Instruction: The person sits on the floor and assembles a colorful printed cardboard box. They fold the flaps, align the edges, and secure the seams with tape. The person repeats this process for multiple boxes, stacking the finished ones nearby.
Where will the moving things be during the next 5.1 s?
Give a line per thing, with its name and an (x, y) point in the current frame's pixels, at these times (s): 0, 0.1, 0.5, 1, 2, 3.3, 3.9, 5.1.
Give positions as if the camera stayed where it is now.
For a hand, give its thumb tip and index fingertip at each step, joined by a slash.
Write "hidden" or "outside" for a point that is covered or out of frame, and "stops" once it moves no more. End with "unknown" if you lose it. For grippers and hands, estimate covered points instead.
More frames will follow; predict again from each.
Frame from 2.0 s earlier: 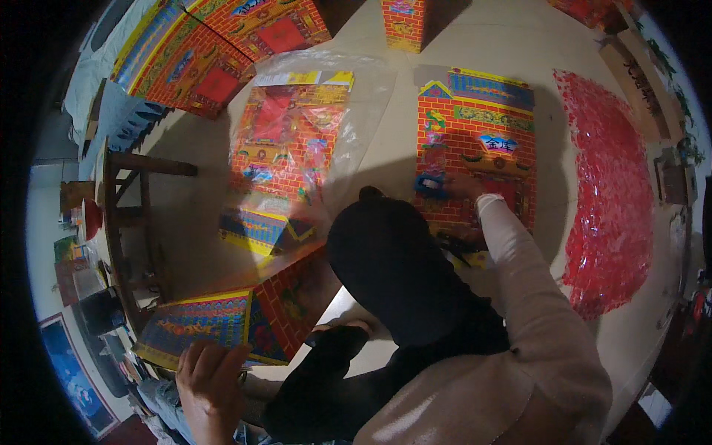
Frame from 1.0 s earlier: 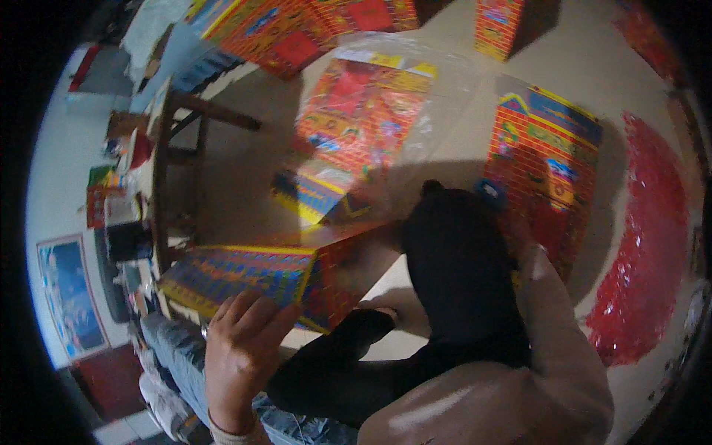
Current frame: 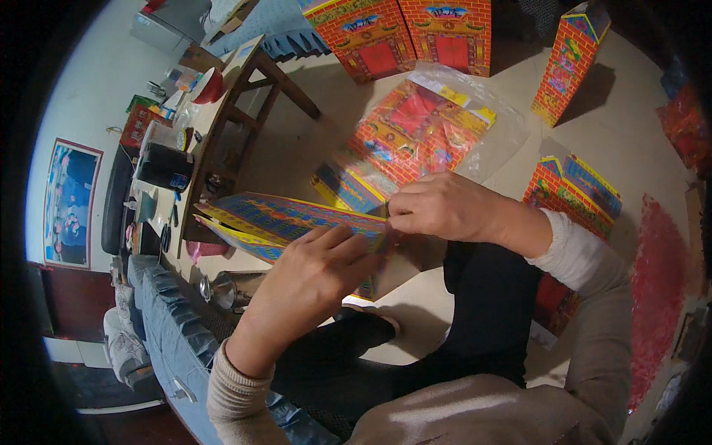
colorful house-shaped cardboard box with blue roof: (323, 231) (321, 231) (315, 230) (311, 230) (318, 232) (367, 237) (366, 237) (282, 239)
left hand: (348, 278)/(369, 259) (349, 277)/(371, 258) (352, 277)/(370, 259) (351, 280)/(369, 259) (352, 278)/(370, 259) (333, 266)/(350, 251) (323, 271)/(346, 250) (364, 246)/(373, 238)
right hand: (407, 227)/(400, 222) (404, 227)/(397, 221) (394, 227)/(387, 217) (391, 226)/(366, 215) (393, 221)/(388, 209) (515, 252)/(517, 248) (519, 258)/(519, 259) (379, 277)/(385, 269)

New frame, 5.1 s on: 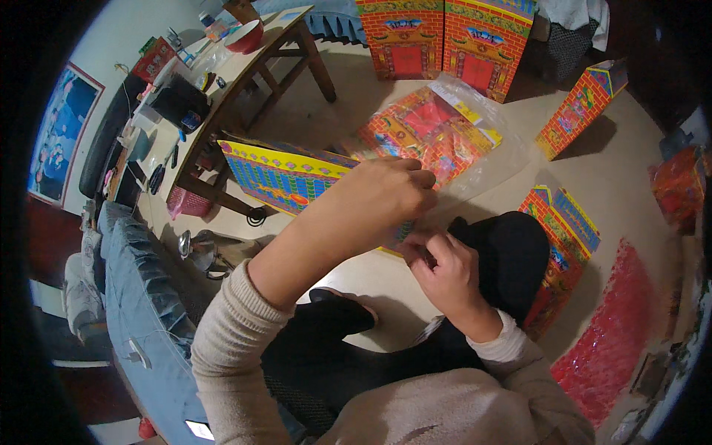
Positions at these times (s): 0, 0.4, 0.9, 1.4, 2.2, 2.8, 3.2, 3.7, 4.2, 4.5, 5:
colorful house-shaped cardboard box with blue roof: (317, 189) (316, 187) (316, 190) (320, 192) (387, 197) (396, 202) (390, 202) (390, 202) (396, 206) (399, 202) (394, 199)
left hand: (405, 210)/(417, 204) (412, 219)/(422, 214) (417, 223)/(423, 210) (409, 219)/(420, 208) (378, 213)/(385, 204) (359, 218)/(375, 203) (350, 217)/(365, 202) (352, 217)/(368, 200) (361, 218)/(376, 205) (362, 217)/(378, 201) (354, 214)/(371, 198)
right hand: (404, 248)/(413, 240) (405, 246)/(421, 244) (413, 245)/(427, 235) (419, 244)/(430, 223) (535, 215)/(533, 211) (500, 265)/(501, 261) (505, 269)/(504, 271) (504, 267)/(507, 269) (499, 263)/(501, 260) (500, 268)/(502, 270) (504, 267)/(508, 270)

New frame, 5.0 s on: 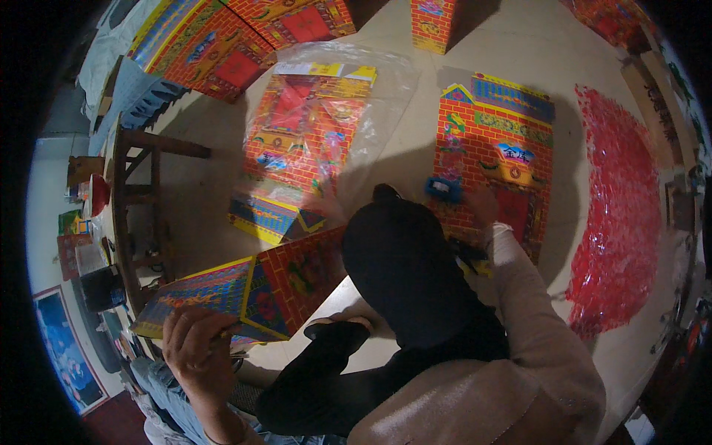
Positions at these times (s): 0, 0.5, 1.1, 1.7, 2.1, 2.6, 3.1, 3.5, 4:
colorful house-shaped cardboard box with blue roof: (250, 293) (251, 299) (252, 293) (219, 309) (192, 329) (191, 331) (194, 331) (206, 321) (254, 300)
left hand: (230, 334)/(223, 323) (229, 337)/(223, 327) (234, 330)/(225, 320) (238, 319)/(231, 315) (246, 310)/(233, 304) (249, 310)/(242, 307) (248, 313)/(244, 306) (246, 319)/(240, 314) (239, 327)/(235, 320)
right hand: (461, 195)/(468, 193) (459, 200)/(465, 193) (474, 203)/(468, 197) (450, 157)/(445, 152) (289, 320)/(234, 300) (276, 303)/(233, 264) (270, 309)/(250, 264) (279, 272)/(262, 236) (456, 161)/(451, 158)

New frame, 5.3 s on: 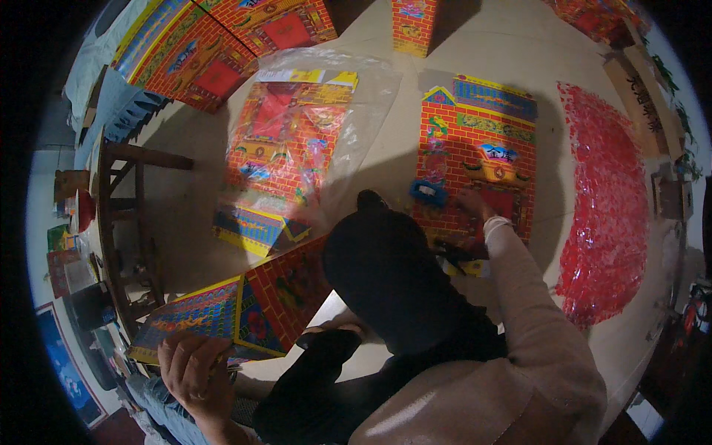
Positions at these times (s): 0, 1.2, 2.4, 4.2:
colorful house-shaped cardboard box with blue roof: (240, 311) (208, 331) (196, 346) (204, 350)
left hand: (228, 353)/(217, 346) (238, 335)/(228, 331) (237, 339)/(235, 332) (167, 358)/(155, 356)
right hand: (449, 204)/(451, 201) (288, 289)/(272, 295) (253, 292)/(211, 296) (152, 244)/(148, 227)

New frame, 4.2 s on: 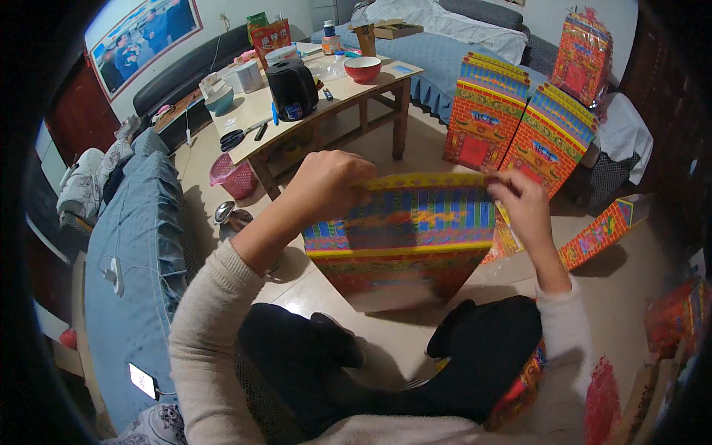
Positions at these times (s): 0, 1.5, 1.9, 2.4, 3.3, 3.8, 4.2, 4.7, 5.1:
colorful house-shaped cardboard box with blue roof: (398, 239) (400, 245) (415, 245) (419, 243) (403, 237) (405, 237) (408, 236) stops
left hand: (360, 199)/(357, 185) (411, 230)/(402, 185) (409, 270)/(425, 249) (404, 275)/(433, 238) (396, 295)/(426, 301) (401, 297)/(423, 295) (404, 295)/(422, 286) (408, 293)/(425, 286) (408, 288)/(433, 275)
right hand: (488, 190)/(490, 183) (428, 257)/(439, 258) (443, 286)/(453, 265) (441, 290)/(450, 277) (418, 296)/(434, 279) (419, 294)/(429, 284) (429, 299)/(441, 277) (437, 274)/(442, 255) (437, 278)/(441, 265)

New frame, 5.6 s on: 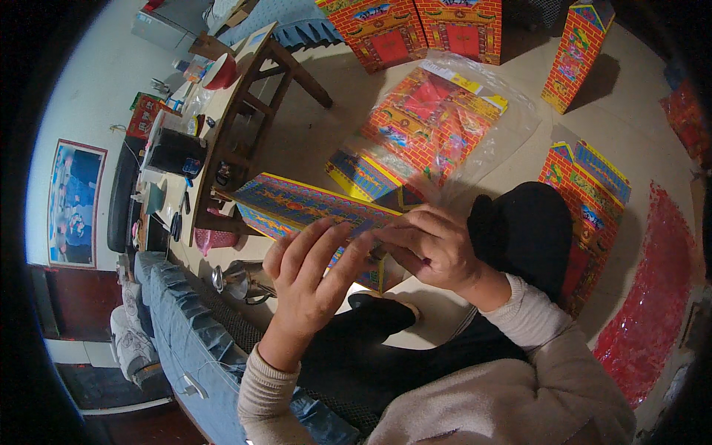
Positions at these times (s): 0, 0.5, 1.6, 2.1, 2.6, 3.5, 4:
colorful house-shaped cardboard box with blue roof: (323, 222) (323, 224) (322, 221) (322, 217) (338, 219) (339, 218) (375, 226)
left hand: (362, 262)/(358, 239) (367, 263)/(356, 236) (363, 254)/(373, 224) (358, 260)/(365, 243) (361, 260)/(375, 245) (360, 280)/(377, 261) (352, 280)/(373, 260)
right hand: (387, 247)/(379, 231) (392, 251)/(387, 239) (389, 261)/(397, 252) (390, 268)/(388, 230) (391, 245)/(396, 215) (412, 224)/(414, 200) (560, 205)/(561, 198)

